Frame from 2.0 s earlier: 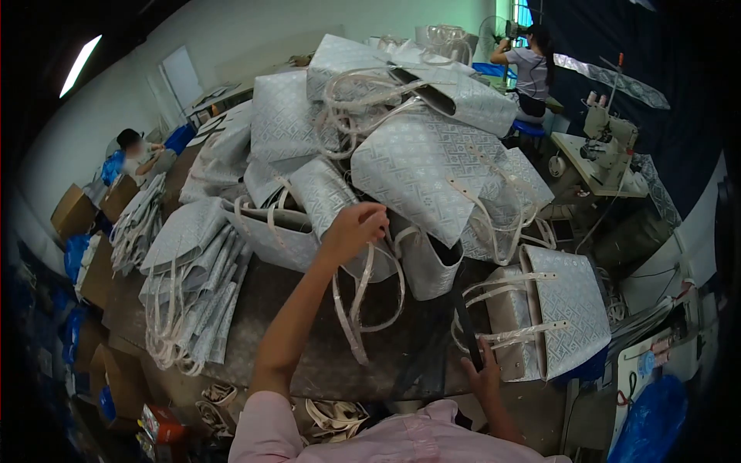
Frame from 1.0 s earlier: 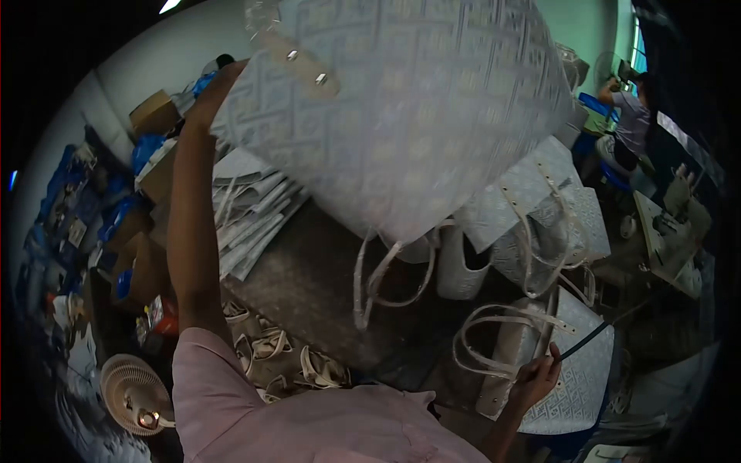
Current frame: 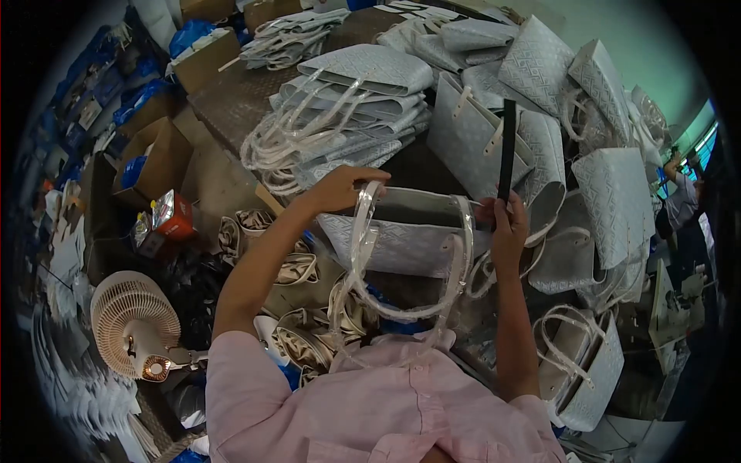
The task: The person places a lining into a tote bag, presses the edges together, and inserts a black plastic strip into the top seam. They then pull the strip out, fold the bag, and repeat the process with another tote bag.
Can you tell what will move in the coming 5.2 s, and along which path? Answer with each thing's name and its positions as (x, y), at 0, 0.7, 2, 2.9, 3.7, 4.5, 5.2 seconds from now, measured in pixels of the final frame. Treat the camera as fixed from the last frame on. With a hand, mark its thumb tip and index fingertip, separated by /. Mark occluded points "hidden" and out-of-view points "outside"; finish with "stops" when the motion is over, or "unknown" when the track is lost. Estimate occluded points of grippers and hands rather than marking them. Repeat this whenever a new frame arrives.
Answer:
silver patterned tote bag: (399, 237) (422, 212) (404, 241) stops
black plastic strip: (507, 160) (410, 198) (409, 214) (413, 204) (412, 199) stops
left hand: (381, 197)/(386, 178) (381, 163)/(373, 166) (366, 209)/(367, 191) (364, 202)/(355, 199) (365, 195)/(351, 190) (360, 186)/(351, 185) (394, 198)/(393, 189)
right hand: (502, 200)/(498, 190) (458, 211)/(452, 200) (456, 225)/(460, 220) (464, 214)/(472, 209) (458, 205)/(464, 194) (466, 200)/(472, 184) (435, 203)/(435, 190)

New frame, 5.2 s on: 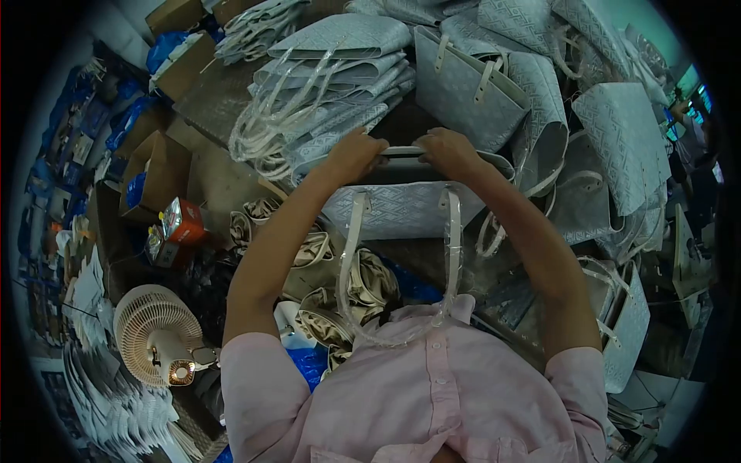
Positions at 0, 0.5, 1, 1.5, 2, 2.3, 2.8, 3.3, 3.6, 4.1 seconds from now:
silver patterned tote bag: (399, 203) (405, 197) (401, 196) (437, 182) (426, 169) (420, 165) stops
left hand: (378, 162)/(375, 153) (358, 158)/(366, 144) (297, 174)/(308, 169) (322, 115)/(340, 119) (359, 187)/(372, 183) (354, 166)/(355, 184) (325, 171)/(343, 172) (485, 295)/(485, 286) (498, 303)/(499, 289) (490, 302)/(496, 288)
right hand: (424, 160)/(422, 147) (438, 154)/(428, 143) (509, 171)/(491, 164) (434, 292)/(475, 236) (415, 268)/(423, 237) (488, 281)/(489, 274) (510, 290)/(513, 281) (528, 297)/(537, 291) (518, 304)/(530, 296) (502, 308)/(508, 294)

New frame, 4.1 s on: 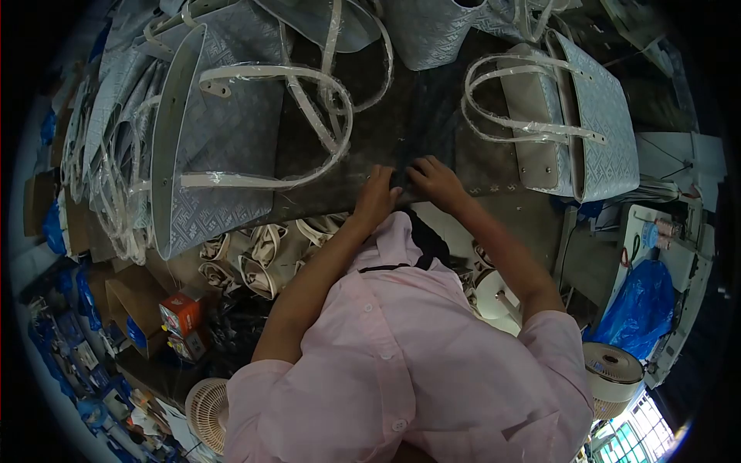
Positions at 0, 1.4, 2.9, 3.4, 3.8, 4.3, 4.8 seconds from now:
silver patterned tote bag: (217, 137) (217, 137) (223, 141) (222, 146) (220, 152) (223, 151) (206, 143)
black plastic strip: hidden (257, 190) (162, 140) (162, 142) (157, 149) (165, 144) (145, 147)
left hand: (398, 191)/(393, 172) (249, 260)/(260, 243) (158, 202)/(131, 196) (153, 202)/(129, 198) (156, 213)/(116, 209) (168, 198)/(149, 180) (140, 199)/(118, 182)
right hand: (417, 186)/(410, 168) (284, 98)/(283, 76) (176, 89)/(166, 85) (164, 88)/(161, 87) (175, 86)/(141, 85) (176, 99)/(152, 105) (384, 87)/(384, 95)

